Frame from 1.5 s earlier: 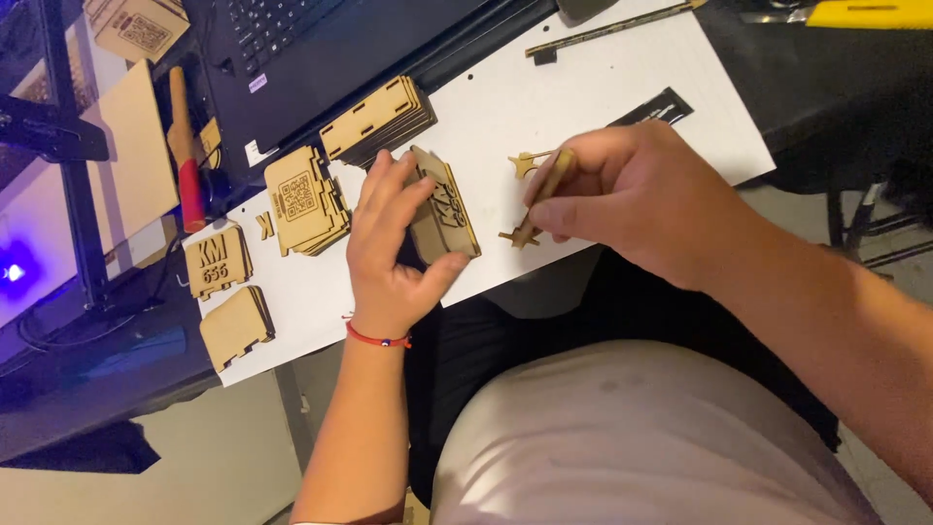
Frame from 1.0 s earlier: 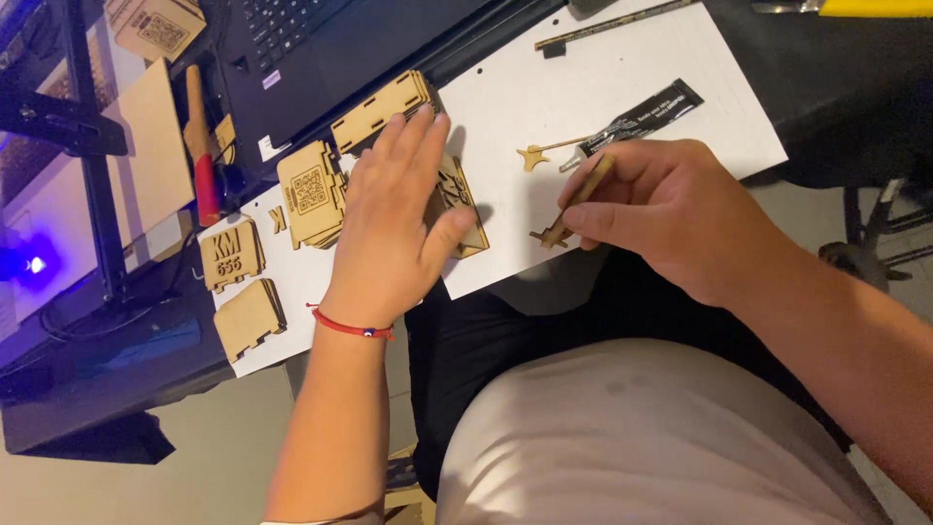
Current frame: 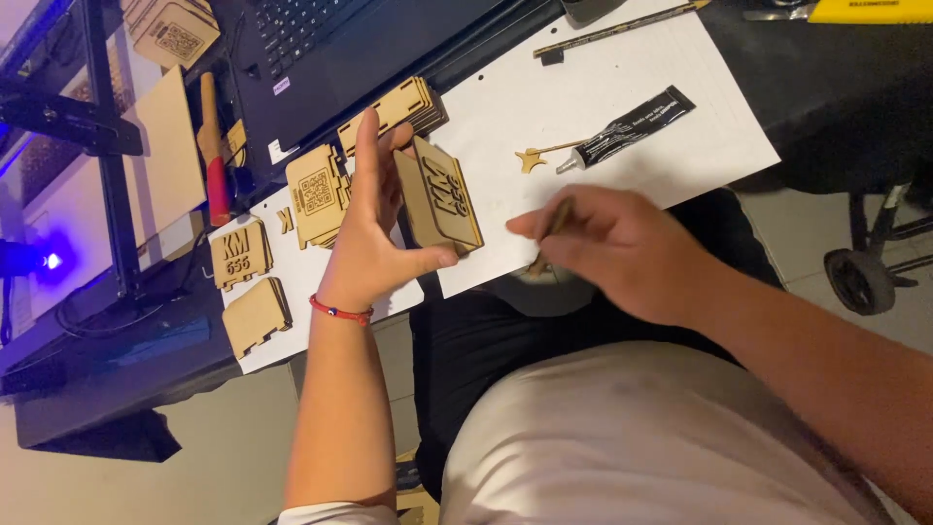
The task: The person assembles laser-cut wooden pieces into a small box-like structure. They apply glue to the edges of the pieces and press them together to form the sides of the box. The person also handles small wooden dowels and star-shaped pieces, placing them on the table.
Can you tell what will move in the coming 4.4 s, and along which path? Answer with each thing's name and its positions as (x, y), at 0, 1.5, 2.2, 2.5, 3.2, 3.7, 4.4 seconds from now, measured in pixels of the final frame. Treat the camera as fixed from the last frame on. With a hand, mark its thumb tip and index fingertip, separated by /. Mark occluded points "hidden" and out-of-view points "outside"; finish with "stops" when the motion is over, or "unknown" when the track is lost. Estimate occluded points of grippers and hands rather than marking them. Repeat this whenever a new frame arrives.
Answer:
assembled wooden box with KM 656 lettering: (440, 197) (425, 360) (487, 507) (472, 502) outside outside outside
cross-shaped wooden tool: (553, 233) outside outside outside outside outside (600, 521)
left hand: (457, 253)/(367, 116) (288, 389)/(396, 294) (334, 465)/(456, 424) (324, 462)/(463, 416) outside/(511, 421) outside/(521, 449) outside/(520, 463)
right hand: (545, 246)/(539, 252) (527, 519)/outside outside outside outside outside/(632, 518) (644, 523)/(634, 487)

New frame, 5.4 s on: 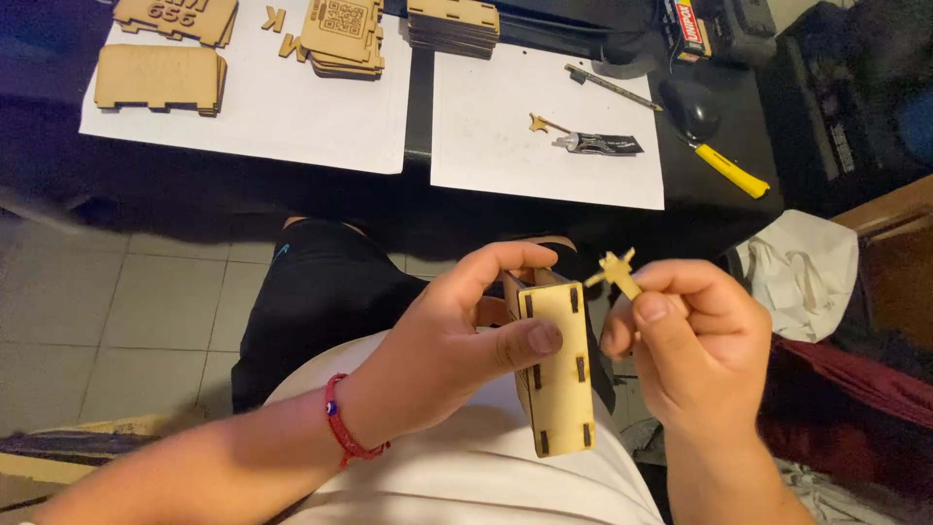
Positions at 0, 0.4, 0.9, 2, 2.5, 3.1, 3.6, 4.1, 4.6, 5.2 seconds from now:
assembled wooden box with KM 656 lettering: (554, 363) (554, 365) (549, 356) (453, 225) (484, 170) (472, 160) (471, 116) (468, 107) (471, 96) (469, 97)
cross-shaped wooden tool: (625, 283) (623, 293) (624, 288) (513, 141) (500, 129) stops
left hand: (552, 333)/(555, 264) (552, 335)/(555, 266) (541, 323)/(551, 262) (475, 254)/(425, 118) (470, 201)/(533, 145) (475, 236)/(508, 123) (475, 157)/(488, 43) (473, 76)/(484, 21) (475, 77)/(475, 23) (473, 71)/(474, 23)
right hand: (648, 298)/(638, 281) (647, 307)/(635, 292) (646, 299)/(641, 289) (538, 151)/(525, 144) (557, 158)/(542, 147) (533, 157)/(519, 138) (505, 143)/(492, 110) (482, 81)/(482, 34) (487, 63)/(482, 28) (483, 60)/(478, 37)

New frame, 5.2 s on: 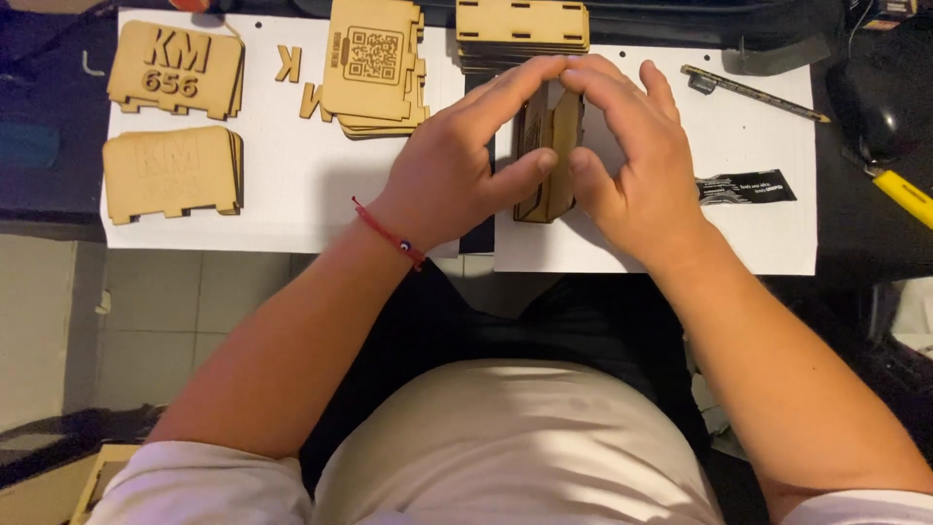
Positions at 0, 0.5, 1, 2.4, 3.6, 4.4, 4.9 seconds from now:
assembled wooden box with KM 656 lettering: (547, 153) (554, 150) (517, 167) (929, 88) outside stops
left hand: (558, 155)/(558, 63) (553, 159)/(563, 64) (554, 240)/(560, 46) outside (468, 203)/(479, 195) (466, 247)/(473, 221) (479, 229)/(482, 213)
right hand: (574, 148)/(563, 78) (570, 156)/(563, 80) (824, 197)/(820, 140) (861, 400)/(854, 380) outside outside outside

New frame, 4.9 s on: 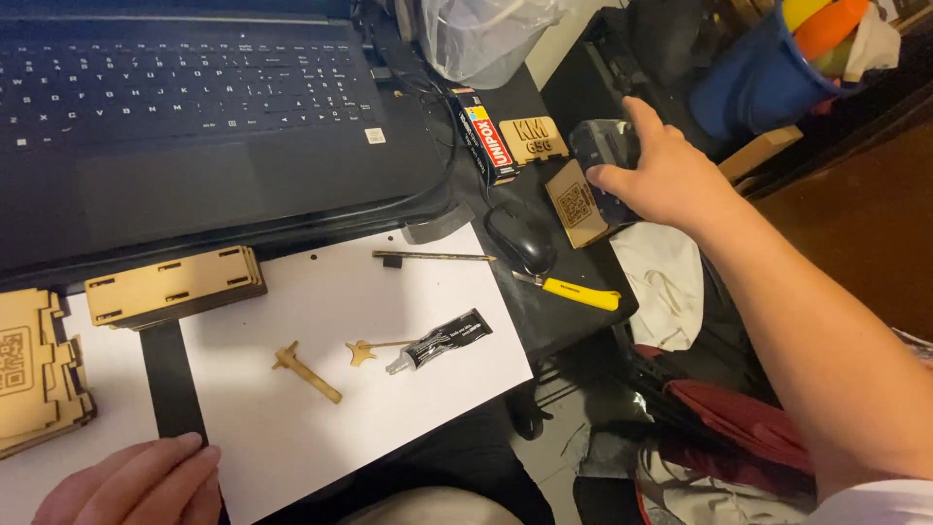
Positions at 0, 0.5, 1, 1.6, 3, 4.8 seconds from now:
black power tool battery: (609, 163) (598, 170) (602, 174) (616, 199) stops
left hand: (217, 472)/(216, 453) (224, 485)/(221, 456) (220, 485)/(221, 455) (158, 467)/(164, 458) outside unknown
right hand: (590, 171)/(625, 102) (579, 178)/(609, 112) (584, 159)/(622, 99) (658, 417)/(665, 393) (522, 459)/(511, 445) (554, 164)/(532, 119)

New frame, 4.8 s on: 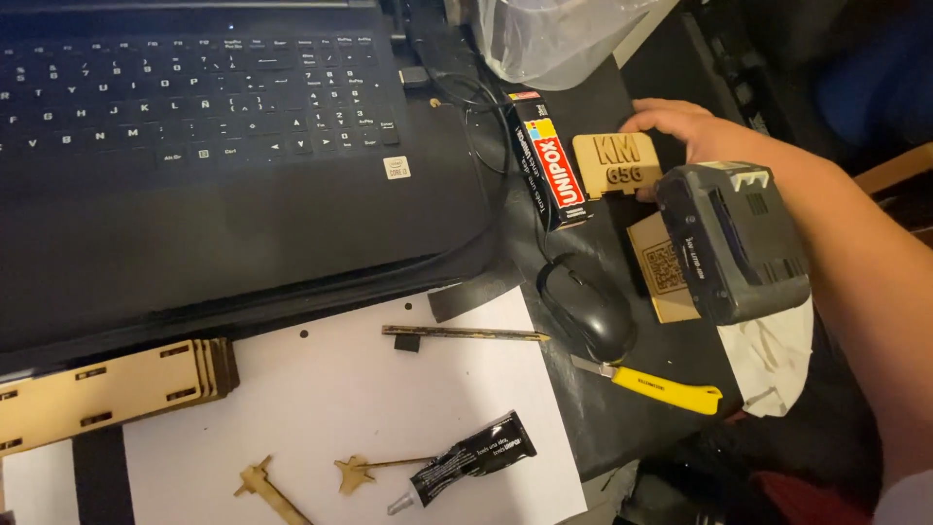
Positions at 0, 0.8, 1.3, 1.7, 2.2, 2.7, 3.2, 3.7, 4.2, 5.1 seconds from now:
wooden KM 656 panel: (617, 163) outside hidden hidden hidden hidden hidden outside outside outside
right hand: (648, 201)/(624, 137) outside unknown

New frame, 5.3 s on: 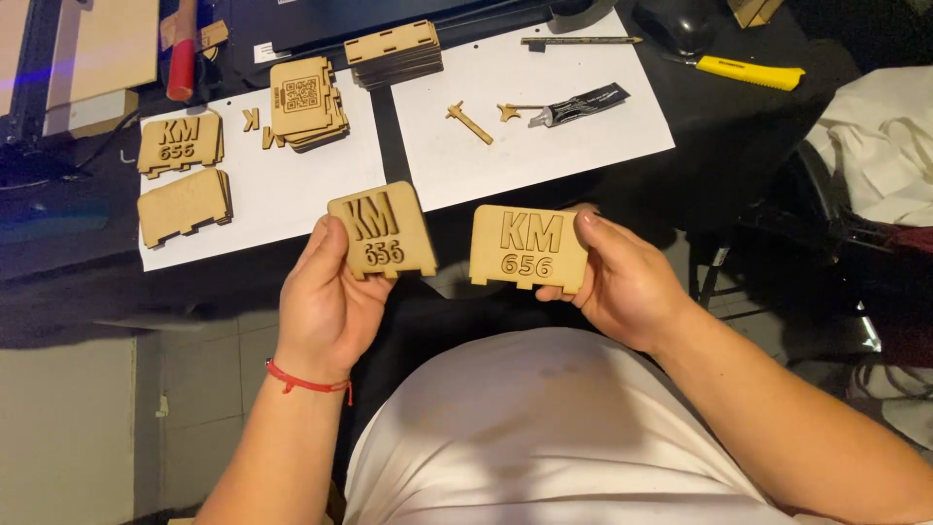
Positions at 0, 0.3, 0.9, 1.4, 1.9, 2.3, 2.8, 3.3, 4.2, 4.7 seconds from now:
wooden KM 656 panel: (380, 232) (417, 271) (422, 250) (428, 252) (492, 278) (516, 286) (484, 263) (177, 192) (170, 130) (182, 136)
wooden KM 656 panel: (529, 246) (529, 251) (527, 262) (532, 266) (559, 271) hidden hidden hidden hidden hidden
left hand: (335, 221)/(359, 215) (373, 244)/(368, 214) (376, 249)/(380, 221) (383, 255)/(383, 223) (458, 277)/(458, 242) (485, 285)/(500, 250) (465, 285)/(453, 216) (186, 238)/(175, 161) (149, 167)/(180, 101) (163, 170)/(185, 109)
right hand: (583, 215)/(541, 226) (576, 220)/(540, 227) (539, 265)/(529, 237) (543, 265)/(543, 224) (559, 233)/(525, 224) (556, 237)/(519, 247) (501, 223)/(478, 229) (454, 250)/(435, 257) (451, 250)/(433, 256) (442, 251)/(425, 257)

